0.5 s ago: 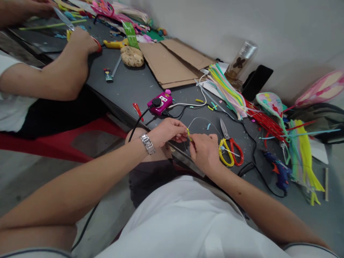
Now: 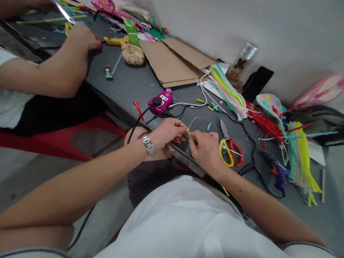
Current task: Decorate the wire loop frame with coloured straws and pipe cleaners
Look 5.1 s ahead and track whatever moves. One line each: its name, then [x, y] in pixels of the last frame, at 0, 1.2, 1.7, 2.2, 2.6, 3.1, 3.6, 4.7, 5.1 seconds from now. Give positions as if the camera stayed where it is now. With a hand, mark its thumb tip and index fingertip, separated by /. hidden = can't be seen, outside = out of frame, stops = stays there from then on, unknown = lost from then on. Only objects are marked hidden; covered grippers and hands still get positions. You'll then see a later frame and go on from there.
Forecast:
yellow pipe cleaner: [190, 134] [275, 196] [257, 182] [299, 100] [293, 132] [285, 120] [272, 121] [260, 116] [260, 117]
wire loop frame: [205, 136] [272, 168] [239, 163] [231, 161] [240, 163] [236, 162] [233, 163] [228, 163] [228, 163]
left hand: [188, 131]/[188, 132] [314, 144]/[286, 149] [288, 131]/[256, 142] [267, 129]/[242, 139] [266, 125]/[242, 134] [263, 137]/[242, 140] [253, 136]/[236, 141] [243, 140]/[229, 145] [240, 141]/[228, 146]
right hand: [192, 140]/[190, 140] [294, 160]/[281, 153] [264, 151]/[254, 148] [273, 121]/[268, 116] [305, 155]/[294, 145] [263, 133]/[250, 137] [253, 134]/[249, 138] [240, 136]/[243, 140] [243, 137]/[244, 142]

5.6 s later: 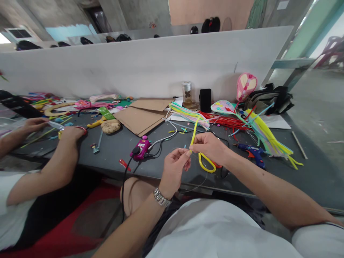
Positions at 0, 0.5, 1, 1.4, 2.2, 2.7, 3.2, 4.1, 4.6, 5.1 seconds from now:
yellow pipe cleaner: [195, 129] [194, 126] [195, 127] [194, 125] [170, 106] [178, 109] [176, 116] [175, 121] [164, 115] [171, 122]
wire loop frame: [190, 172] [188, 170] [186, 169] [184, 169] [187, 157] [195, 155] [194, 157] [196, 159] [195, 159] [197, 156]
left hand: [192, 151]/[189, 158] [191, 151]/[190, 158] [192, 152]/[191, 158] [191, 151]/[190, 158] [186, 138]/[186, 139] [185, 153]/[186, 147] [192, 140]/[191, 139] [193, 140]/[192, 142] [192, 141]/[189, 144] unknown
right hand: [191, 148]/[194, 151] [189, 149]/[194, 153] [187, 149]/[194, 152] [187, 148]/[193, 153] [190, 140]/[186, 137] [198, 135]/[196, 135] [194, 138]/[192, 139] [183, 135]/[185, 132] [179, 136]/[183, 134] [182, 129]/[185, 130]

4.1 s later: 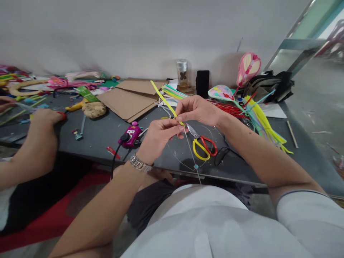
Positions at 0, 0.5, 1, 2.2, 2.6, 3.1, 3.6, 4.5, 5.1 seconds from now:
yellow pipe cleaner: [167, 103] [153, 96] [163, 105] [175, 106] [179, 105] [179, 103] [180, 102] [182, 103] [185, 108]
wire loop frame: [191, 148] [190, 148] [191, 144] [193, 145] [196, 147] [198, 149] stops
blue hot glue gun: [248, 140] [248, 140] [248, 140] [252, 133] [230, 146] [227, 147] [229, 147] [231, 149] [255, 143]
right hand: [176, 121]/[179, 118] [172, 122]/[177, 119] [176, 114]/[179, 115] [239, 142]/[233, 142] [218, 157]/[217, 157] [217, 159]/[218, 158] [219, 159]/[219, 157] [220, 160]/[220, 158] [250, 137]/[246, 143]

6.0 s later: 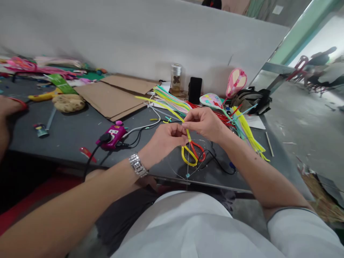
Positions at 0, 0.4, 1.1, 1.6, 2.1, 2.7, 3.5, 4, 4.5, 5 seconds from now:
yellow pipe cleaner: [167, 108] [173, 97] [176, 108] [168, 77] [156, 74] [219, 183] [203, 188] [200, 189] [197, 190] [196, 192]
left hand: [191, 141]/[188, 138] [187, 142]/[186, 146] [193, 141]/[190, 147] [190, 141]/[188, 146] [188, 140]/[187, 146] [186, 138]/[188, 141] [190, 137]/[188, 140] [190, 138]/[189, 140] [189, 137]/[187, 140] [187, 133]/[184, 138]
right hand: [183, 126]/[186, 127] [183, 126]/[188, 126] [187, 132]/[193, 133] [190, 132]/[194, 136] [195, 138]/[193, 142] [197, 147]/[197, 152] [195, 149]/[195, 154] [193, 149]/[195, 155] [194, 150]/[193, 153] [190, 140]/[196, 136]

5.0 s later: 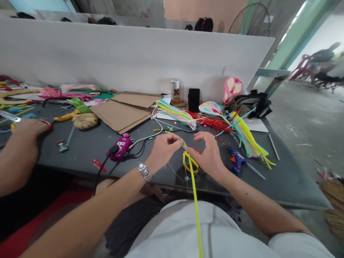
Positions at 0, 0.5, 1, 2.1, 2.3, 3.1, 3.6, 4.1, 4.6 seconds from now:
left hand: [184, 141]/[182, 146] [185, 142]/[182, 146] [182, 137]/[184, 145] [147, 136]/[146, 145] [155, 144]/[151, 151] [155, 147]/[154, 147] [171, 137]/[172, 136] [186, 141]/[183, 144] [185, 141]/[181, 143]
right hand: [187, 147]/[193, 143] [186, 147]/[189, 151] [187, 148]/[191, 151] [187, 148]/[190, 150] [187, 148]/[190, 150] [187, 148]/[189, 150] [187, 149]/[190, 150] [188, 149]/[190, 150] [190, 152]/[187, 151]

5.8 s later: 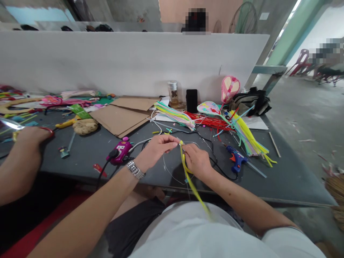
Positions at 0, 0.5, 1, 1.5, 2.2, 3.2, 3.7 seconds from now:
yellow pipe cleaner: [190, 182] [186, 174] [183, 173] [177, 173] [172, 174] [176, 177] [180, 167]
wire loop frame: [182, 164] [183, 164] [183, 164] [181, 164] [178, 167] [187, 169] [190, 162]
left hand: [180, 145]/[180, 144] [182, 145]/[181, 141] [183, 143]/[182, 147] [182, 145]/[181, 147] [181, 141]/[180, 144] [181, 131]/[180, 134] [170, 146]/[168, 155]
right hand: [187, 152]/[180, 149] [181, 148]/[181, 149] [182, 148]/[182, 151] [182, 150]/[183, 152] [187, 145]/[186, 147] [189, 141]/[193, 142] [193, 139]/[196, 140]

